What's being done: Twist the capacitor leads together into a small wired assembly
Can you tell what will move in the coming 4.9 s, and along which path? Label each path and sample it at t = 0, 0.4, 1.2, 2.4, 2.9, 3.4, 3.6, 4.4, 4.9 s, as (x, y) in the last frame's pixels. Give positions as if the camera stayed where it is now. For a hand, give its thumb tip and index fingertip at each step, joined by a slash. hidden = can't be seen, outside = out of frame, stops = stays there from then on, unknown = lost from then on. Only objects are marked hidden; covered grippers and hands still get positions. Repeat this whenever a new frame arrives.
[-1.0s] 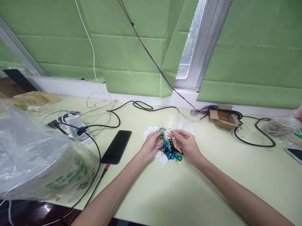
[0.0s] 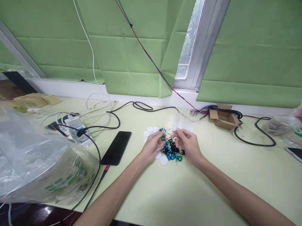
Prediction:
left hand: (166, 130)/(166, 136) (167, 133)/(166, 137) (169, 134)/(167, 137) (169, 134)/(167, 138) (170, 133)/(168, 139) (170, 134)/(170, 139) stops
right hand: (178, 129)/(174, 133) (175, 130)/(171, 134) (174, 132)/(169, 136) (173, 133)/(171, 133) (173, 135)/(170, 133) (173, 135)/(169, 134) (173, 135)/(168, 134) (173, 136)/(168, 135) (174, 137)/(167, 137)

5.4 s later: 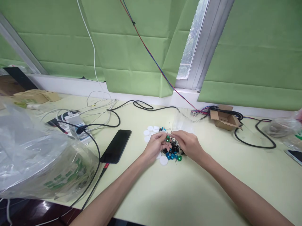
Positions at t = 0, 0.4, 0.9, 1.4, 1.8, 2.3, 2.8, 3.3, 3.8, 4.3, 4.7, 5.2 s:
right hand: (175, 136)/(170, 136) (177, 136)/(170, 135) (177, 136)/(172, 137) (177, 135)/(172, 136) (176, 134)/(173, 137) (175, 133)/(173, 136) (174, 132)/(173, 136) (177, 134)/(172, 138) (182, 137)/(172, 141) (178, 137)/(173, 139) (179, 135)/(172, 138) (181, 136)/(172, 139)

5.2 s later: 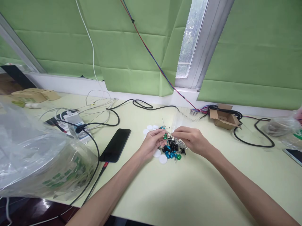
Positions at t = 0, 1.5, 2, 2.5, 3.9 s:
left hand: (167, 132)/(168, 134) (165, 129)/(167, 134) (165, 129)/(166, 133) (166, 129)/(167, 134) (171, 138)/(171, 133)
right hand: (180, 135)/(171, 138) (171, 135)/(170, 141) (173, 131)/(173, 132) (173, 131)/(175, 134) (177, 129)/(175, 130)

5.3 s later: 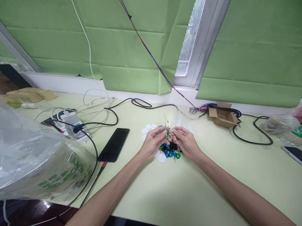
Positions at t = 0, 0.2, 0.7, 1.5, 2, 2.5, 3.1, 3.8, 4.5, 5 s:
left hand: (168, 132)/(171, 129) (168, 132)/(170, 129) (167, 132)/(171, 128) (171, 134)/(169, 131) (169, 133)/(169, 127) (169, 132)/(168, 129) (170, 134)/(168, 129) (170, 135)/(168, 132) (173, 139)/(172, 137) (173, 139)/(173, 137)
right hand: (174, 130)/(174, 130) (175, 129)/(175, 129) (177, 127)/(178, 127) (178, 127)/(179, 127) (176, 128)/(177, 128) (175, 129)/(176, 129) (174, 129)/(176, 130) (175, 130)/(177, 130) (179, 138)/(177, 138) (179, 137)/(178, 142)

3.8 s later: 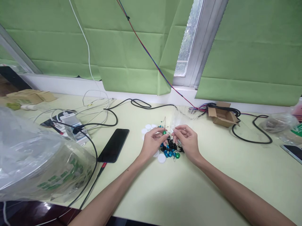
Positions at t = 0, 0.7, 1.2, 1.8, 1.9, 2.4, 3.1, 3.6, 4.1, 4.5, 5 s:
left hand: (169, 135)/(168, 132) (172, 139)/(171, 137) (173, 139)/(172, 137) (172, 139)/(172, 136) (172, 139)/(171, 136) (172, 139)/(171, 136) (172, 138)/(170, 137) (172, 137)/(169, 136) (174, 140)/(172, 137) (173, 140)/(172, 139) (172, 137)/(170, 136)
right hand: (174, 130)/(176, 130) (178, 138)/(176, 138) (179, 137)/(177, 142) (179, 137)/(178, 144) (179, 136)/(178, 144) (179, 136)/(178, 143) (178, 138)/(176, 137) (177, 139)/(174, 136) (179, 137)/(177, 140) (179, 136)/(178, 142) (179, 138)/(179, 131)

